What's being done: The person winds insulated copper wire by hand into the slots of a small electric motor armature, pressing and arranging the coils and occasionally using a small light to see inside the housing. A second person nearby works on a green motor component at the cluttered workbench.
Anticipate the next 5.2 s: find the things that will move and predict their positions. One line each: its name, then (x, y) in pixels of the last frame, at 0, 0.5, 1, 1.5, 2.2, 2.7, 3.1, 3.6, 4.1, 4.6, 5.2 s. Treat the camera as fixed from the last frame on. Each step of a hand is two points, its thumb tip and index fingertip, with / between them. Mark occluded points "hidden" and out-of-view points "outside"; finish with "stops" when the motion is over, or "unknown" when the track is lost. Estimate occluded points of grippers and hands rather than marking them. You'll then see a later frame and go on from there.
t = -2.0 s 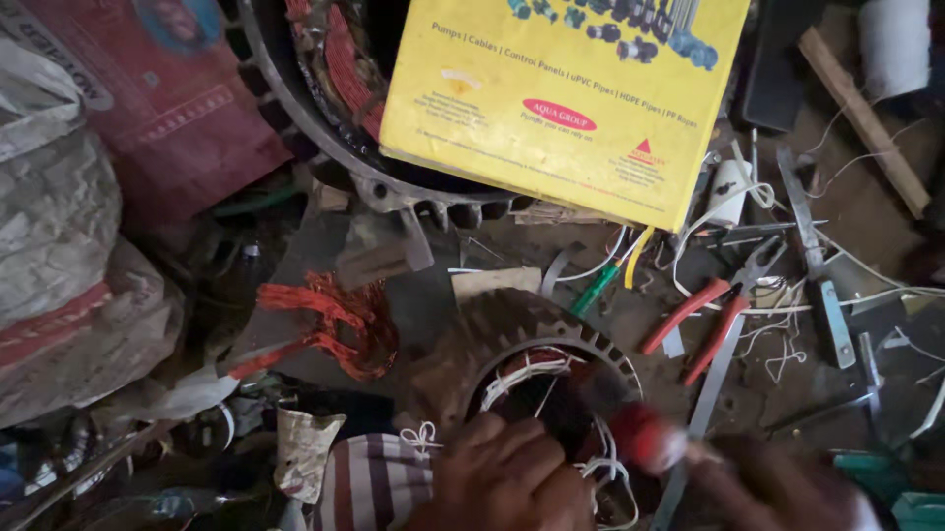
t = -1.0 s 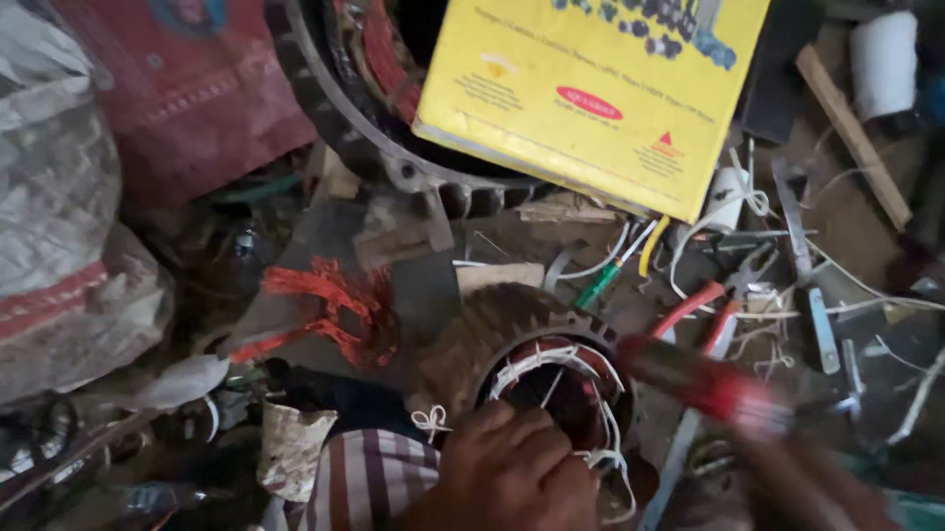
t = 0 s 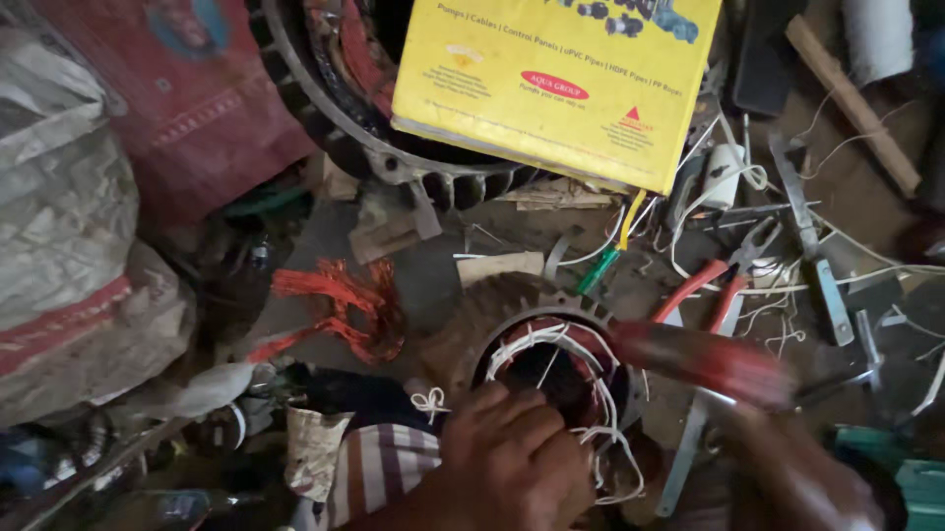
red-headed mallet with metal shaft: (712, 386) (839, 447) outside (598, 437) (599, 429) (628, 382) (731, 410) (747, 423) (747, 351) (612, 273) (612, 273)
white lacing cord: (608, 438) (616, 485) (637, 346) (646, 314) (644, 312) (639, 322) (645, 337) (668, 340) (635, 350) (610, 438) (614, 426)
left hand: (570, 480)/(563, 450) (658, 443)/(626, 432) (689, 268)/(672, 267) (681, 252)/(659, 262) (680, 242)/(650, 249) (674, 243)/(651, 250) (686, 235)/(663, 242) (709, 245)/(701, 249) (691, 273)/(655, 269) (566, 424)/(538, 436) (573, 435)/(549, 443)
right hand: (727, 450)/(721, 404) (800, 504)/(797, 435) (726, 481)/(681, 424) (735, 456)/(633, 403) (722, 461)/(621, 407) (748, 443)/(673, 361) (741, 456)/(765, 397) (726, 468)/(746, 412) (715, 406)/(735, 367) (638, 350)/(651, 324) (631, 403)/(672, 406)

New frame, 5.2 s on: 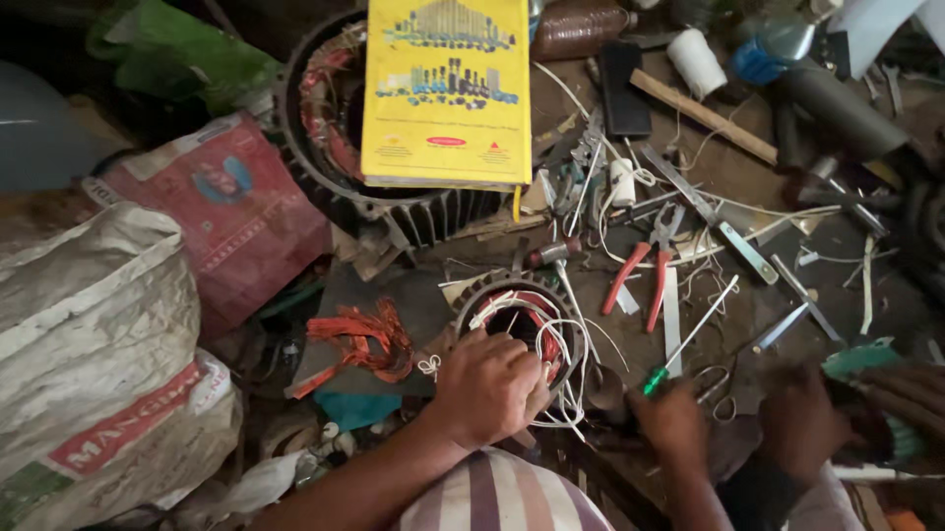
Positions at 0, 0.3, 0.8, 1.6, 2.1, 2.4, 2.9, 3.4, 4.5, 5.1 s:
green-handled screwdriver: (679, 351) (729, 365) (738, 334) (644, 241) (701, 294) (680, 344) (692, 323) (725, 380) (632, 194) (632, 194)
white lacing cord: (576, 369) (569, 368) (573, 367) (573, 355) (575, 360) (576, 363) (577, 368) (576, 374) (571, 372) (608, 483)
left hand: (543, 378)/(525, 385) (544, 381)/(527, 383) (548, 378)/(527, 385) (549, 387)/(531, 385) (554, 389)/(535, 383) (554, 384)/(536, 385) (550, 384)/(538, 379) (549, 389)/(539, 384) (575, 324)/(554, 319) (541, 361)/(527, 351)
right hand: (633, 394)/(672, 389) (718, 368)/(755, 372) (859, 331)/(828, 336) (738, 237)/(620, 271) (798, 286)/(659, 297) (711, 325)/(643, 332) (716, 331)/(667, 312) (769, 364)/(706, 357) (595, 344)/(619, 271) outside

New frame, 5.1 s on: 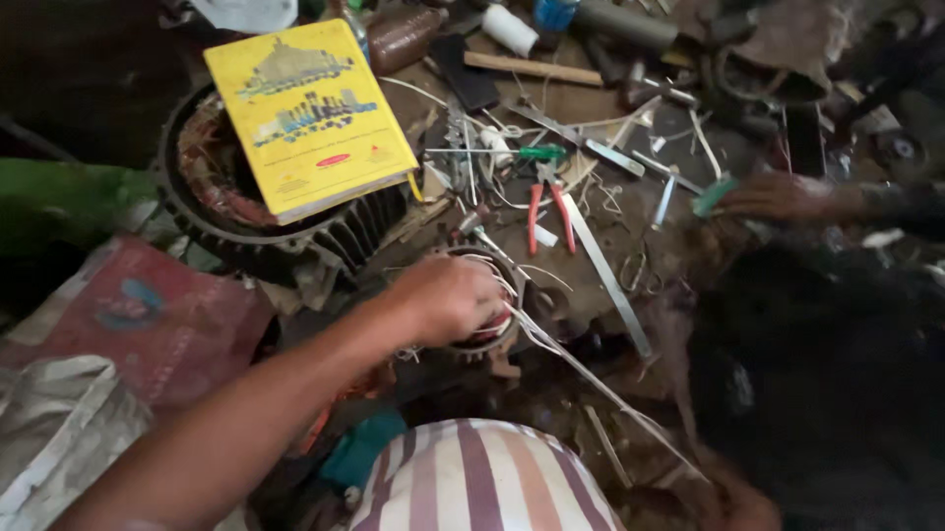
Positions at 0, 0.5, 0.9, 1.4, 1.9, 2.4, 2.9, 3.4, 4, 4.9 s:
white lacing cord: (598, 383) (660, 369) (631, 414) (538, 304) (526, 332) (501, 345) (505, 308) (504, 317) stops
left hand: (496, 306)/(483, 306) (476, 242)/(457, 259) (478, 333)/(475, 332) (464, 304)/(473, 308) (471, 317)/(474, 317) (477, 319)/(470, 327) (479, 331)/(466, 337) stops
right hand: (684, 453)/(691, 452) (706, 400)/(716, 388) (685, 374)/(695, 353) (587, 335)/(587, 320) (549, 345)/(550, 328) (523, 348)/(514, 336) (529, 268)/(526, 257) (518, 279)/(508, 268) (515, 255)/(512, 240) (510, 241)/(503, 233)

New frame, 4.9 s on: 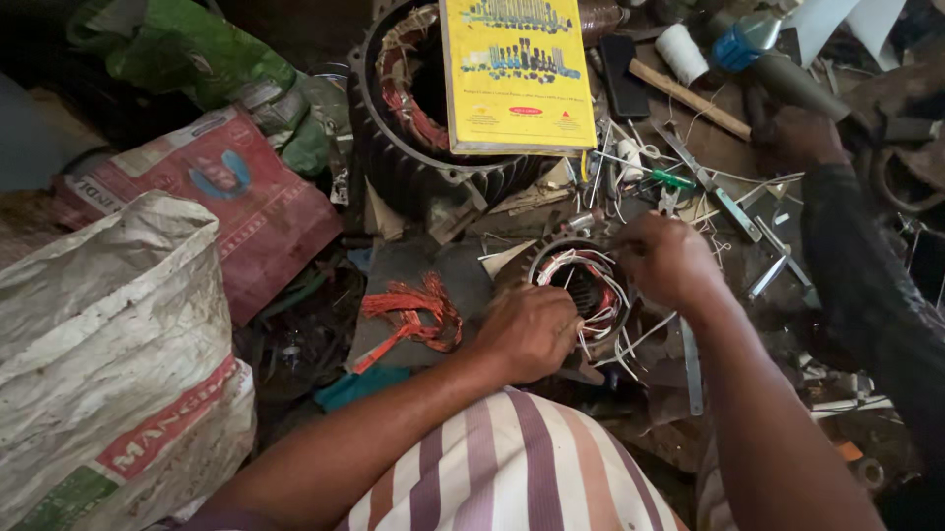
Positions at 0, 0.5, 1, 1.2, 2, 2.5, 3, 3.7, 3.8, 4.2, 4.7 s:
white lacing cord: (605, 324) (606, 328) (609, 324) (600, 316) (600, 248) (602, 242) (637, 402) (599, 249) (600, 248) (593, 230) (587, 227)
left hand: (578, 325)/(564, 327) (578, 326)/(564, 327) (583, 314)/(569, 318) (611, 277)/(595, 288) (632, 207)/(618, 227) (640, 210)/(627, 230) (620, 211)/(604, 230) (620, 215)/(602, 229) (623, 215)/(606, 232) (597, 231)/(588, 227) (572, 258)/(582, 249)
right hand: (625, 253)/(619, 243) (638, 253)/(635, 245) (640, 256)/(641, 221) (609, 328)/(614, 289) (600, 305)/(600, 296) (574, 297)/(579, 296) (752, 291)/(768, 286) (593, 266)/(595, 248) (594, 266)/(597, 249) (588, 254)/(594, 243) (588, 238)/(593, 225)

